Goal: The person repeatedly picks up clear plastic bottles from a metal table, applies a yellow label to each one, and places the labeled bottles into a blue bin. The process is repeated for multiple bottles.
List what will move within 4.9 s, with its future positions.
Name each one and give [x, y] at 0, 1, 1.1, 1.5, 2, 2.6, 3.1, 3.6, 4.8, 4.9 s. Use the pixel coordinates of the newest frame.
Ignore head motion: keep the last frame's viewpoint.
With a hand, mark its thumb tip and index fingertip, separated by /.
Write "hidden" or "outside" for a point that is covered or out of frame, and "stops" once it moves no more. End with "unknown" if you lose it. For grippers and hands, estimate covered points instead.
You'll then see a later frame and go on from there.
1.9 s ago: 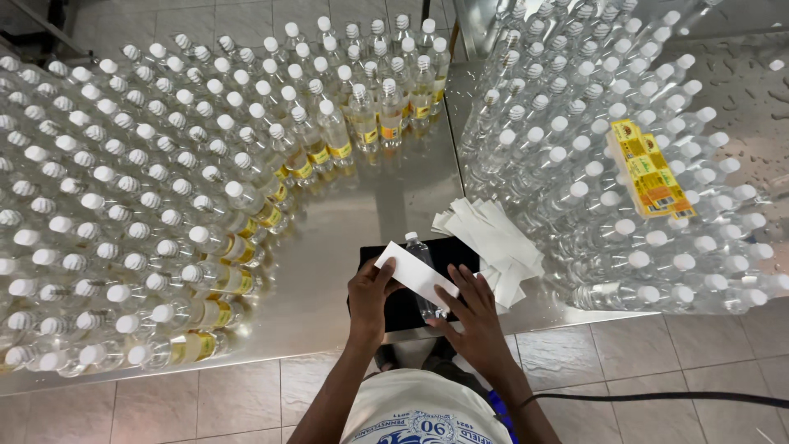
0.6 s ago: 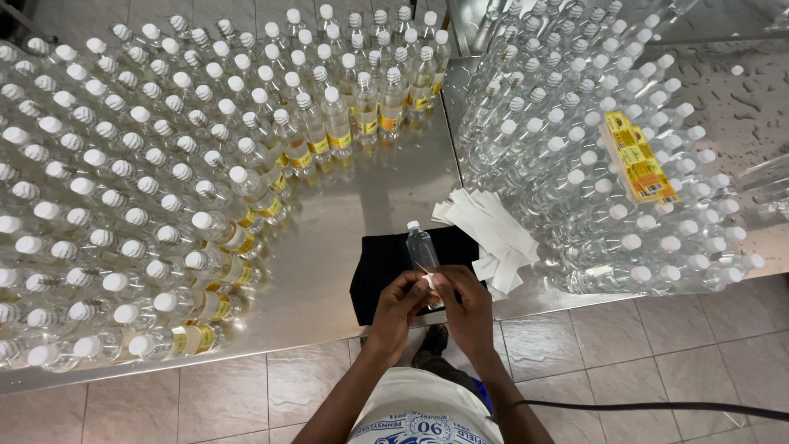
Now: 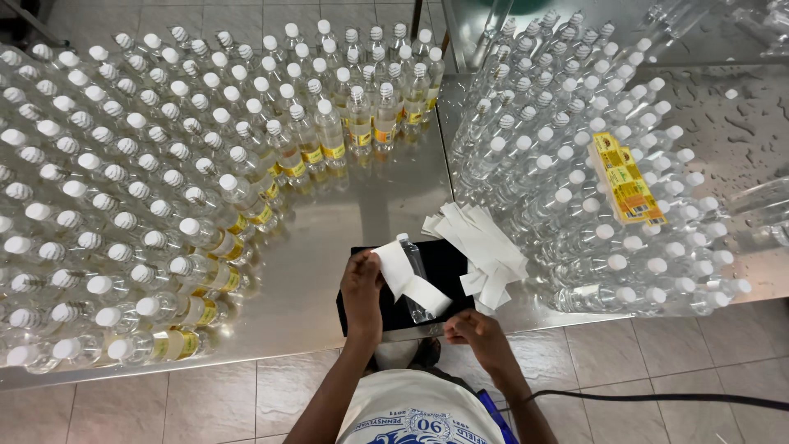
yellow label with white back: [408, 280] [493, 282] [499, 283] [517, 261] [576, 246] [420, 284] [403, 323] [415, 299] stops
white backing paper strip: hidden hidden hidden [459, 249] [491, 240] hidden hidden hidden hidden hidden
left hand: [376, 260]/[379, 258] [502, 271]/[497, 252] [497, 264]/[500, 253] [435, 233]/[441, 232] [478, 225]/[467, 227] [410, 274]/[407, 282] [405, 304]/[401, 290] [407, 310]/[410, 310] [411, 306]/[404, 309] [410, 305]/[399, 307]
right hand: [458, 316]/[451, 323] [496, 271]/[491, 267] [501, 271]/[495, 266] [565, 268]/[559, 264] [566, 272]/[563, 261] [463, 320]/[453, 309] [425, 300]/[423, 292] [429, 298]/[432, 302] [429, 294]/[434, 293] [428, 293]/[434, 292]

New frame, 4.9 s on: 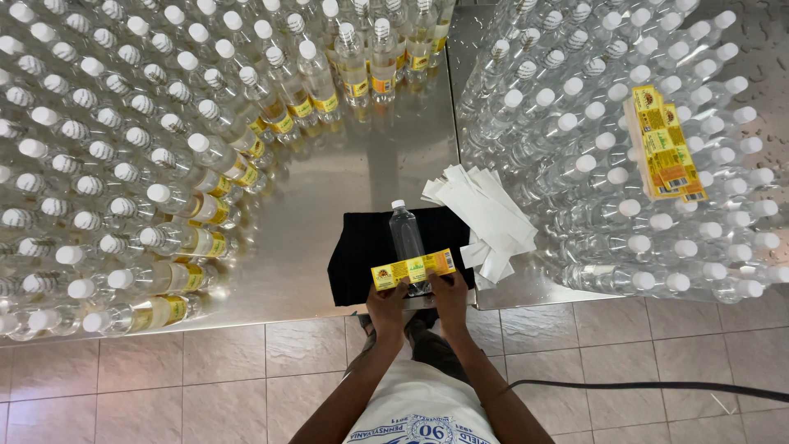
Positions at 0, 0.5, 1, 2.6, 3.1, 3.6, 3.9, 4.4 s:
clear plastic bottle with white cap: [408, 244] [411, 241] [381, 253] hidden hidden hidden [227, 229] [227, 229]
yellow label with white back: [413, 269] [429, 263] [418, 259] hidden hidden hidden [248, 233] [248, 233]
blue plastic bin: hidden hidden hidden [476, 428] [562, 342] stops
left hand: [407, 277]/[397, 277] [416, 273]/[400, 259] [418, 275]/[411, 260] unknown
right hand: [425, 268]/[433, 265] [417, 275]/[443, 259] [413, 286]/[434, 255] outside outside [514, 342]/[515, 333] [493, 287]/[492, 271] [507, 277]/[498, 264]

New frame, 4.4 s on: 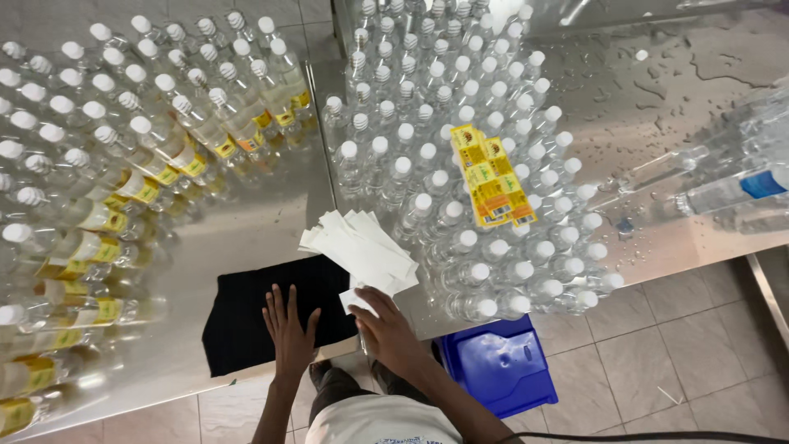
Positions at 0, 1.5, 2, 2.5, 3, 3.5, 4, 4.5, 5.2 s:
clear plastic bottle with white cap: hidden [341, 154] [309, 300] [294, 302] [292, 296] stops
yellow label with white back: hidden [229, 309] [208, 327] [207, 329] [276, 300] [317, 320] [354, 313] [345, 286] [275, 316]
left hand: [318, 311]/[292, 286] [218, 311]/[220, 301] [193, 294]/[231, 282] [181, 295]/[246, 286] [257, 286]/[271, 282] [301, 289]/[293, 269] [345, 308]/[353, 295] [306, 316]/[299, 303] [268, 325]/[269, 316]
right hand: [358, 320]/[350, 308] [332, 160]/[349, 136] [280, 263]/[290, 262] [266, 243]/[274, 260] [294, 284]/[289, 283] [335, 289]/[326, 292] [361, 298]/[358, 303] [399, 289]/[417, 266] [278, 334]/[276, 308]

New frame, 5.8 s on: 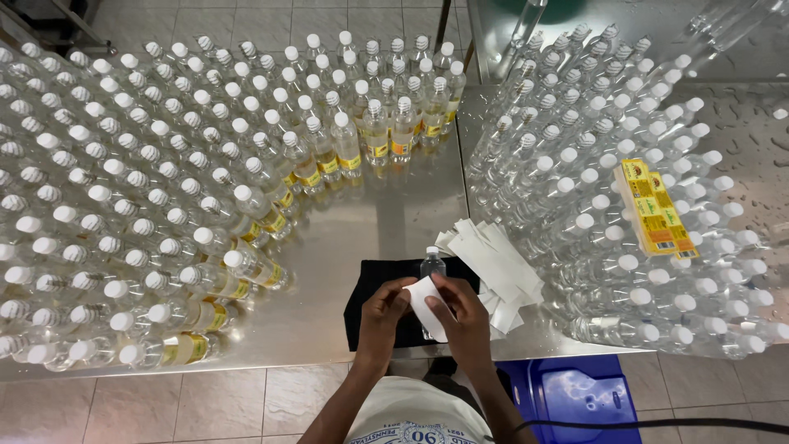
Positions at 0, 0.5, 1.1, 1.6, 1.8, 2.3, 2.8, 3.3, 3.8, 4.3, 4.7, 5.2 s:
yellow label with white back: [425, 306] [390, 319] [406, 301] [424, 292] [450, 298] [485, 309] [468, 283] [475, 292] [463, 290] [478, 283] [585, 297] [532, 284]
white backing paper strip: hidden hidden hidden hidden hidden hidden hidden hidden hidden hidden [478, 258] [507, 250]
left hand: [408, 292]/[415, 282] [384, 285]/[383, 275] [390, 291]/[392, 280] [420, 290]/[419, 282] [435, 290]/[436, 282] [481, 289]/[482, 285] [427, 263]/[417, 254] [473, 278]/[464, 263] [473, 299]/[467, 268] [445, 258]/[455, 258] [440, 231]/[453, 231] [517, 297]/[508, 281]
right hand: [429, 298]/[433, 277] [409, 292]/[406, 297] [408, 292]/[406, 283] [425, 302]/[425, 286] [444, 301]/[440, 279] [490, 289]/[481, 285] [505, 319]/[501, 329] [483, 285]/[479, 276] [471, 287]/[464, 283] [511, 285]/[504, 283] [634, 309]/[628, 306] [566, 286]/[564, 275]

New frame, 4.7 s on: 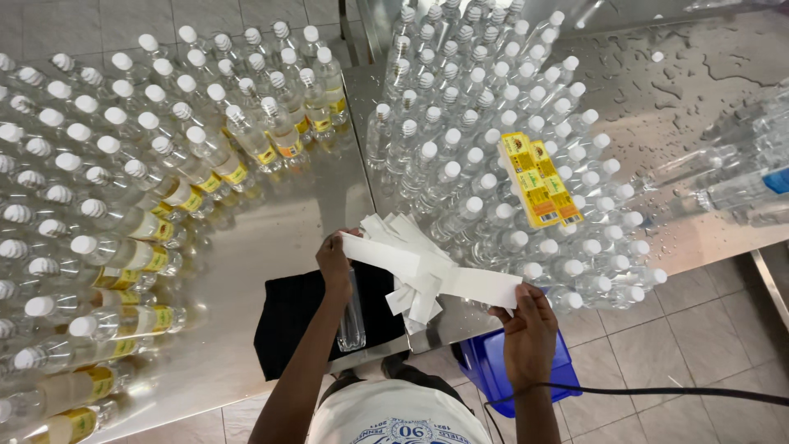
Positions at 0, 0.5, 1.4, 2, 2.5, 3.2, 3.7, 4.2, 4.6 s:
clear plastic bottle with white cap: [349, 308] [349, 308] [349, 308] [349, 308] [349, 308] [349, 308] [342, 299] [285, 304] [235, 352]
yellow label with white back: [478, 286] [422, 289] [335, 318] [338, 331] [340, 327] [342, 326] [348, 323] [318, 323] [264, 353]
left hand: [339, 236]/[354, 233] [412, 301]/[401, 286] [314, 347]/[317, 327] [338, 327]/[337, 331] [338, 328]/[336, 327] [340, 327]/[337, 329] [336, 327]/[317, 323] [321, 331]/[317, 310] [296, 361]/[282, 327]
right hand: [522, 292]/[517, 288] [453, 283]/[454, 270] [363, 309]/[365, 312] [349, 323]/[360, 328] [352, 323]/[359, 330] [359, 321]/[364, 324] [338, 335]/[367, 315] [317, 345]/[359, 295] [294, 362]/[292, 329]

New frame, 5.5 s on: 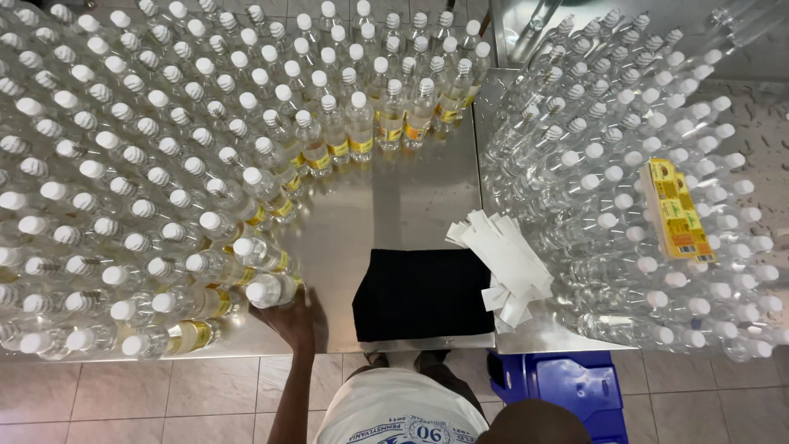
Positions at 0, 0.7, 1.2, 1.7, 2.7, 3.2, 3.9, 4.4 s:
clear plastic bottle with white cap: [274, 290] [254, 252] [284, 211] stops
yellow label with white back: [291, 289] [267, 258] [298, 220] stops
clear plastic bottle with white cap: hidden hidden hidden hidden [526, 238] [436, 295] [443, 297] [443, 297]
yellow label with white back: hidden hidden hidden [680, 213] [631, 252] [488, 271] [423, 303] [391, 273]
left hand: [303, 286]/[259, 290] [271, 272]/[263, 276] [302, 275]/[268, 274] [435, 286]/[416, 269] [553, 257]/[526, 237] [448, 285]/[427, 284] [389, 282]/[396, 275] [374, 278]/[374, 265]

